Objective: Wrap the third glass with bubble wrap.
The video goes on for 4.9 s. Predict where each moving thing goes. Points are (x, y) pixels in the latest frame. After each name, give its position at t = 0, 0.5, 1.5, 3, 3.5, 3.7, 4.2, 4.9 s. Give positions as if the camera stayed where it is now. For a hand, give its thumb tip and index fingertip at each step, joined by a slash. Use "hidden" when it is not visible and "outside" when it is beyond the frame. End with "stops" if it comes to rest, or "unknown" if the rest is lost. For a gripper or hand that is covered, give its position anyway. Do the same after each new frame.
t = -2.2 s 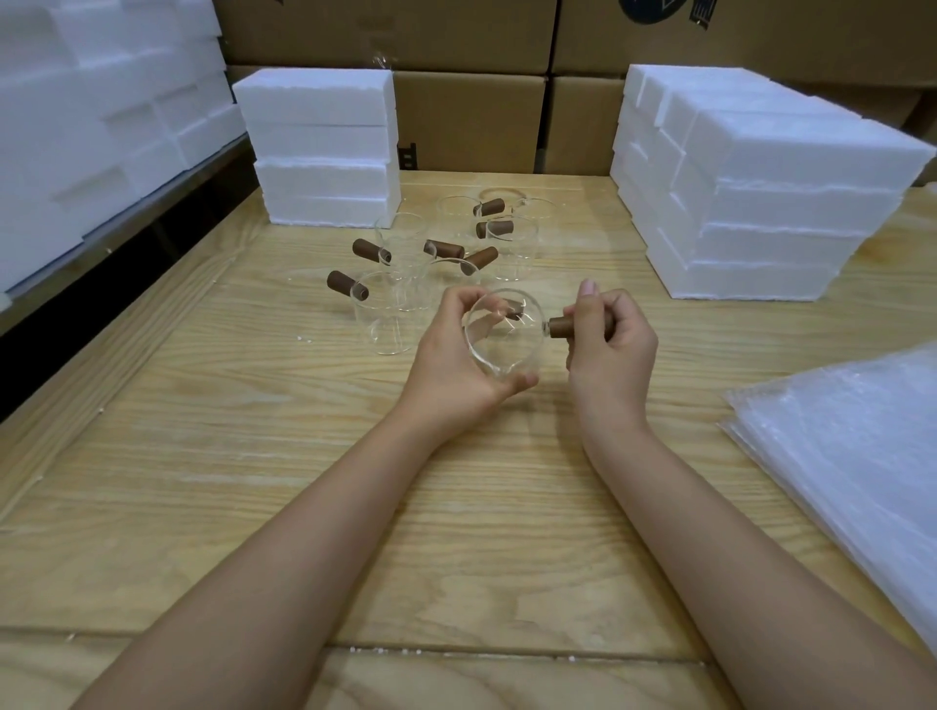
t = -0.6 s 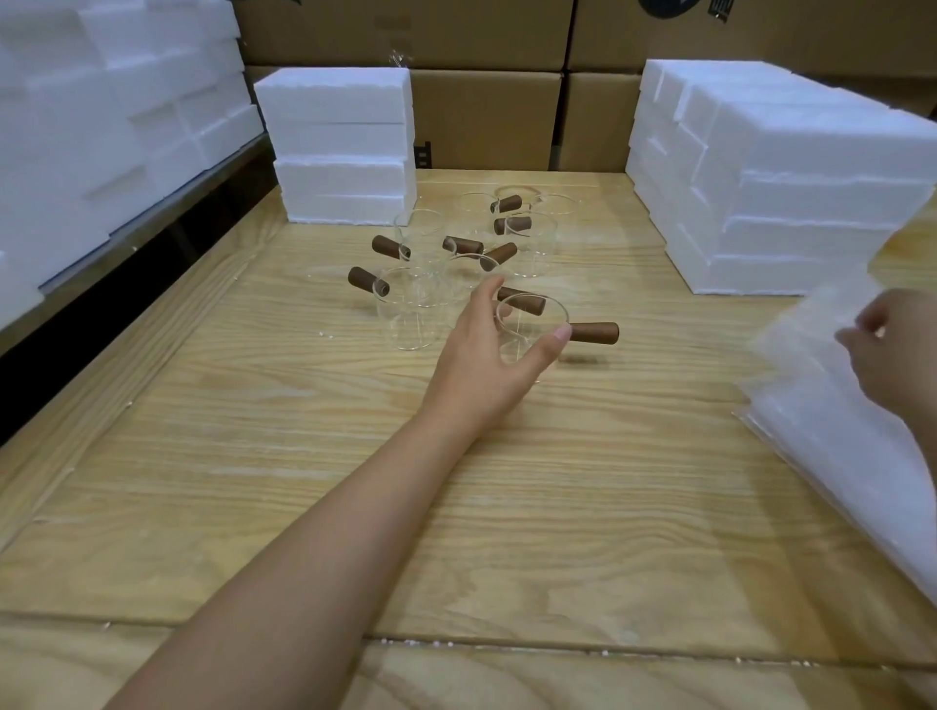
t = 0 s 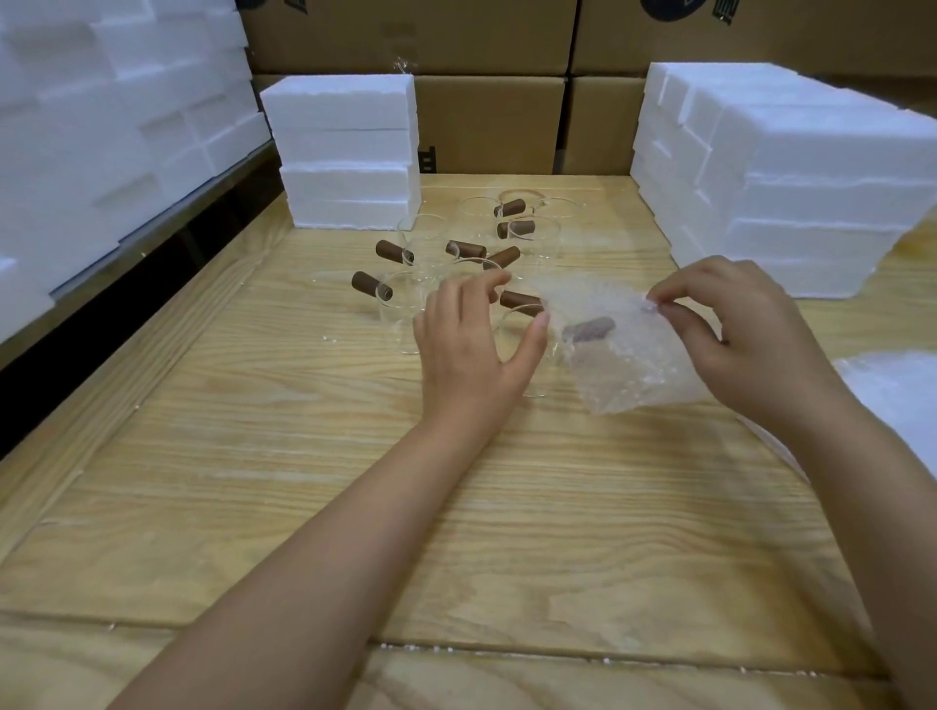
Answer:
glass cup with wooden handle: (530, 345) (530, 345) (530, 345) (580, 252) (604, 248) (605, 263) (616, 276) (602, 327)
bubble wrap bag: (622, 344) (662, 363) (682, 469) (643, 311) (654, 323) (650, 324) (643, 302) (615, 306)
left hand: (540, 312)/(505, 279) (557, 354)/(583, 339) (594, 427)/(586, 447) (551, 252)/(533, 204) (522, 277)/(532, 268) (520, 260)/(525, 273) (561, 229)/(564, 248) (564, 230)/(558, 243)
right hand: (664, 305)/(642, 305) (712, 306)/(687, 314) (571, 336)/(568, 340) (661, 257)/(614, 266) (671, 232)/(647, 254) (651, 233)/(651, 251) (658, 243)/(661, 272) (641, 297)/(634, 312)

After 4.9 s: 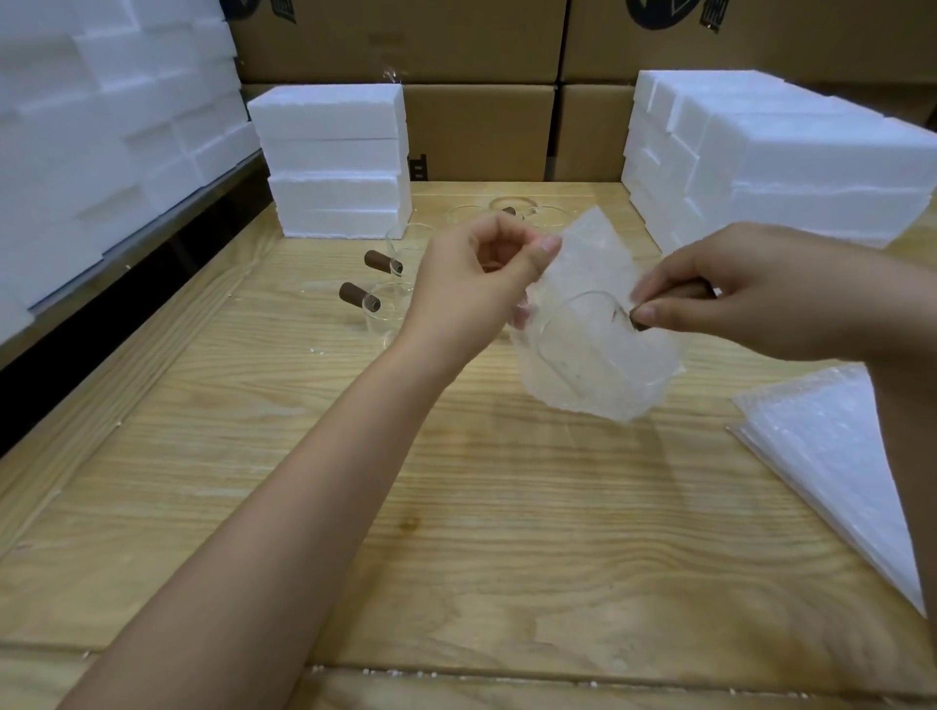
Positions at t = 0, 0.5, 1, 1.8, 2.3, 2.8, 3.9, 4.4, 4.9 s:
glass cup with wooden handle: (589, 340) (605, 296) (580, 295) (560, 277) (549, 266) (498, 251) (505, 269) (530, 281) (541, 312)
bubble wrap bag: (597, 322) (623, 318) (648, 313) (650, 252) (639, 244) (543, 263) (581, 258) (612, 232) (605, 240)
left hand: (549, 243)/(543, 256) (542, 272)/(547, 174) (621, 340)/(599, 240) (518, 291)/(506, 237) (589, 293)/(561, 244) (560, 273)/(559, 284) (502, 239)/(503, 242) (524, 274)/(520, 261) (541, 273)/(542, 288)
right hand: (626, 310)/(620, 325) (672, 271)/(644, 272) (637, 274)/(616, 276) unknown

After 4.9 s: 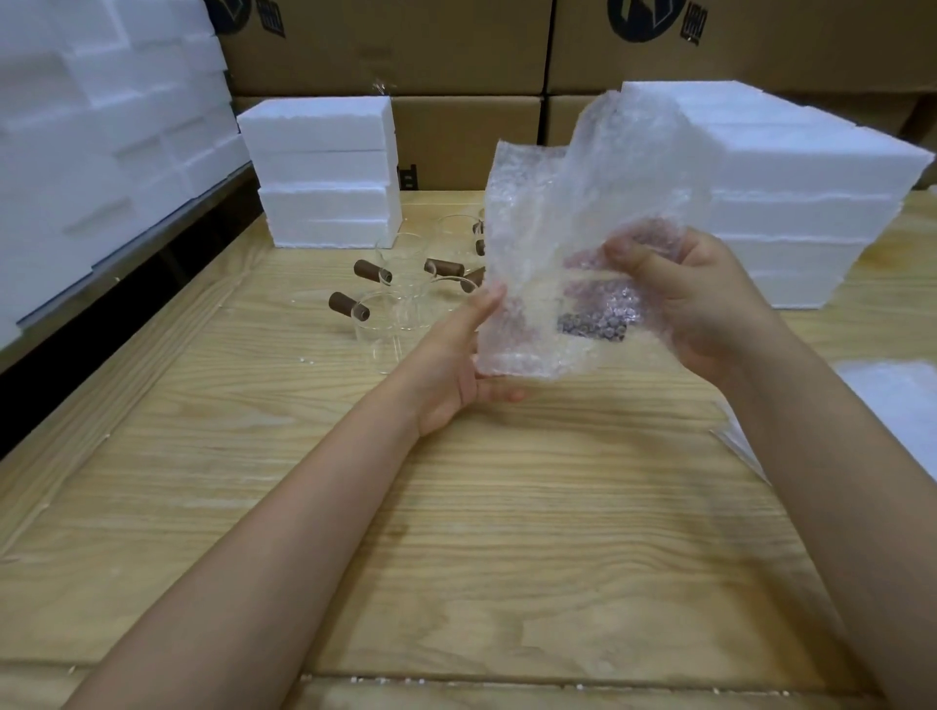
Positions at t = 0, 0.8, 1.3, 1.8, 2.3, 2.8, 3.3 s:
glass cup with wooden handle: (527, 319) (561, 374) (560, 373) (548, 361) (554, 354) (559, 361) (547, 333)
bubble wrap bag: (586, 249) (573, 359) (570, 367) (554, 357) (556, 347) (563, 358) (565, 332)
left hand: (524, 281)/(528, 296) (567, 364)/(571, 335) (523, 356)/(554, 323) (535, 368)/(557, 296) (562, 336)/(564, 303) (560, 364)/(568, 309) (571, 363)/(543, 308)
right hand: (609, 244)/(602, 245) (555, 357)/(569, 367) (545, 330)/(531, 343) (540, 343)/(528, 329) (565, 338)/(541, 330) (562, 326)/(548, 325) (578, 306)/(552, 296)

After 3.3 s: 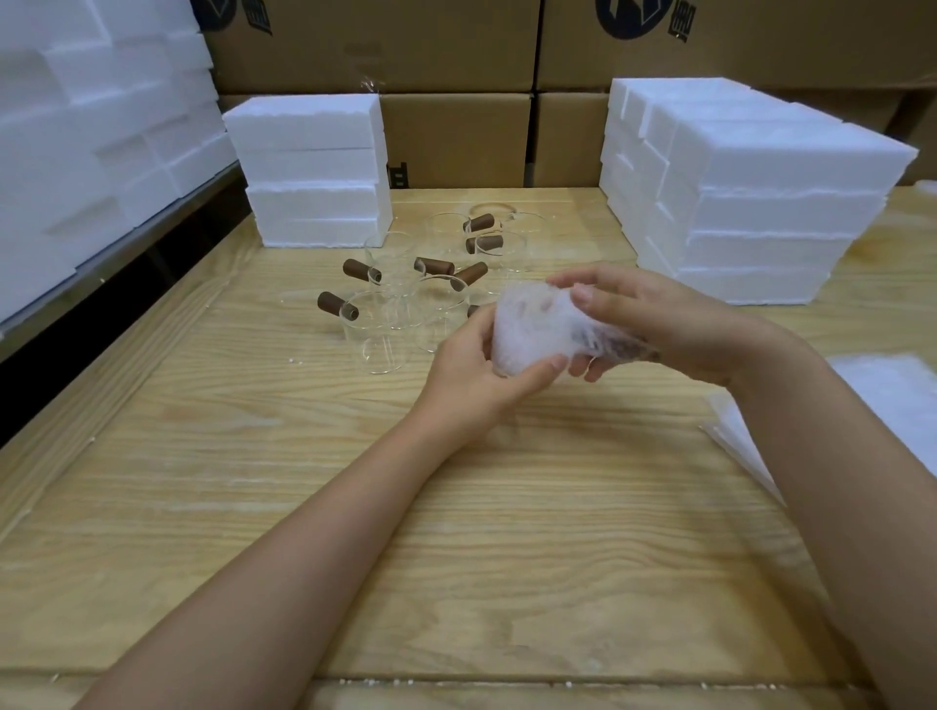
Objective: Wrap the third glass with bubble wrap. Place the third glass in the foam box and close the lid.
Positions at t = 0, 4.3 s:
white foam box base: (777, 211) (422, 322)
left hand: (560, 361)/(532, 306) (250, 286)/(250, 328)
right hand: (565, 303)/(540, 293) (551, 267)/(584, 324)

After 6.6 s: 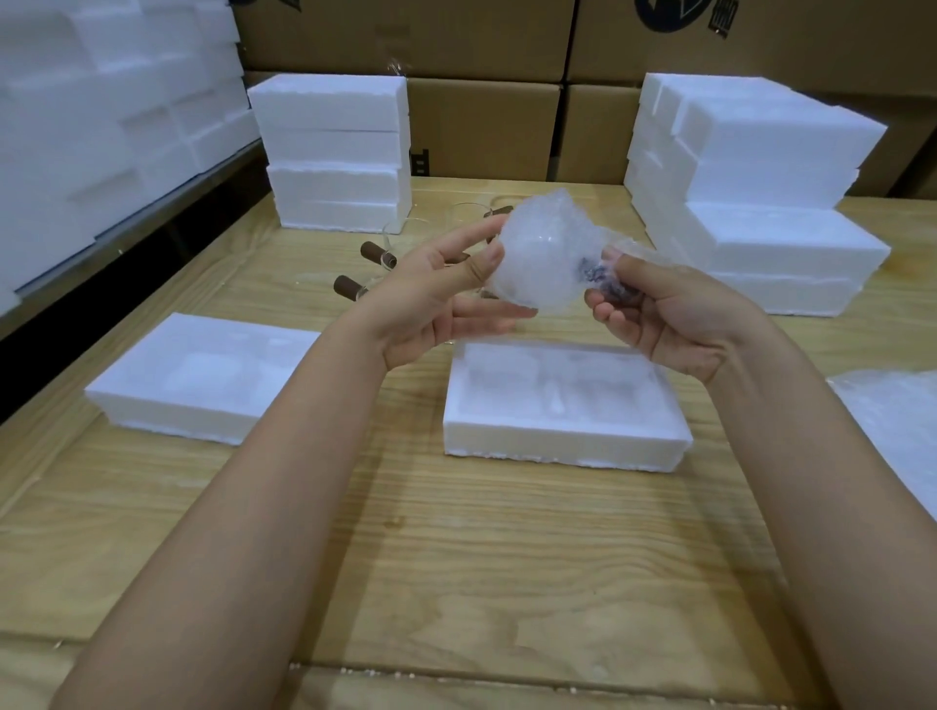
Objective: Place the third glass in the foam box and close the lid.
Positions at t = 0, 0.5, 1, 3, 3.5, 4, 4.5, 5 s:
glass cup with wooden handle: (542, 256) (531, 277) (525, 316) (511, 360) (511, 360) (511, 360) (511, 360) hidden
bubble wrap bag: (553, 255) (541, 277) (537, 316) (524, 363) (524, 363) (524, 363) (524, 363) hidden
white foam box lid: (217, 376) (217, 376) (217, 376) hidden hidden (502, 189) (605, 307) (584, 360)
left hand: (508, 251)/(521, 219) (508, 256)/(502, 245) (505, 258)/(507, 288) unknown
right hand: (597, 250)/(595, 273) (590, 295)/(576, 268) (582, 330)/(574, 323) (581, 284)/(571, 281) (584, 264)/(571, 280) (663, 177)/(584, 193) (699, 241)/(712, 261) (658, 305)/(639, 288)

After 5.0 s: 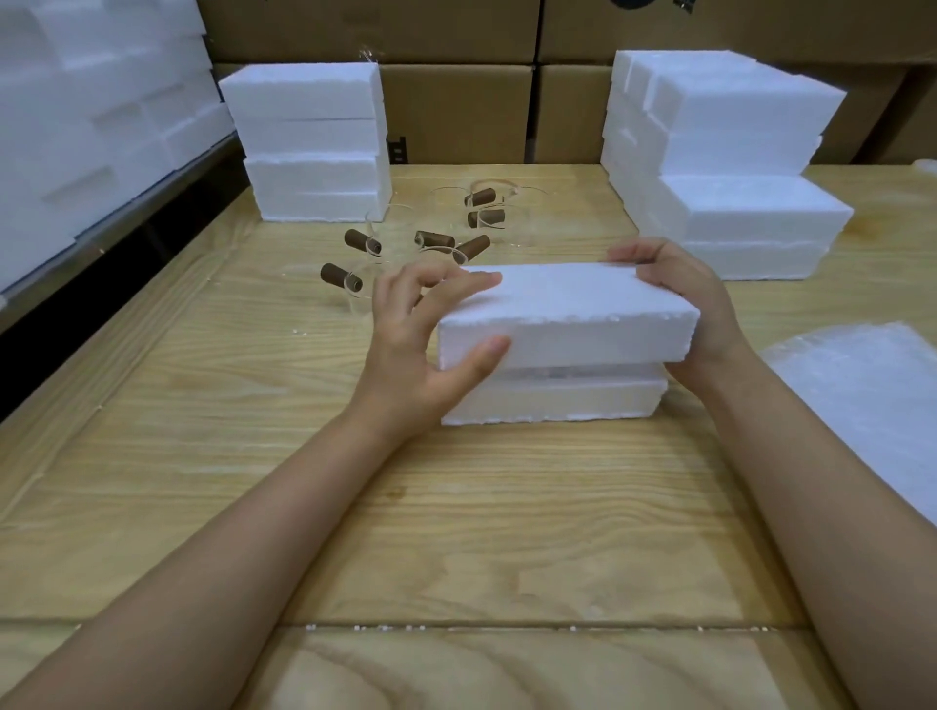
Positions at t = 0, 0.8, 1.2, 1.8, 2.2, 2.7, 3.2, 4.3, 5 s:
white foam box base: (552, 388) (552, 388) (557, 390) (548, 348) (553, 350) (376, 224) (198, 234) (300, 227) (295, 213)
white foam box lid: (564, 312) (561, 325) (561, 322) (557, 277) (558, 282) (379, 130) (192, 176) (293, 182) (287, 174)
left hand: (504, 332)/(493, 279) (506, 383)/(482, 266) (495, 414)/(482, 288) (447, 275)/(455, 235) (447, 283)/(467, 267) (253, 97)/(294, 93) (87, 154)/(101, 141) (221, 181)/(207, 188) (501, 315)/(516, 313)
right hand: (636, 273)/(617, 257) (684, 253)/(692, 261) (642, 379)/(635, 313) (643, 349)/(622, 258) (645, 345)/(621, 264) (459, 234)/(489, 106) (252, 211)/(274, 160) (348, 191)/(355, 160) (591, 308)/(575, 303)

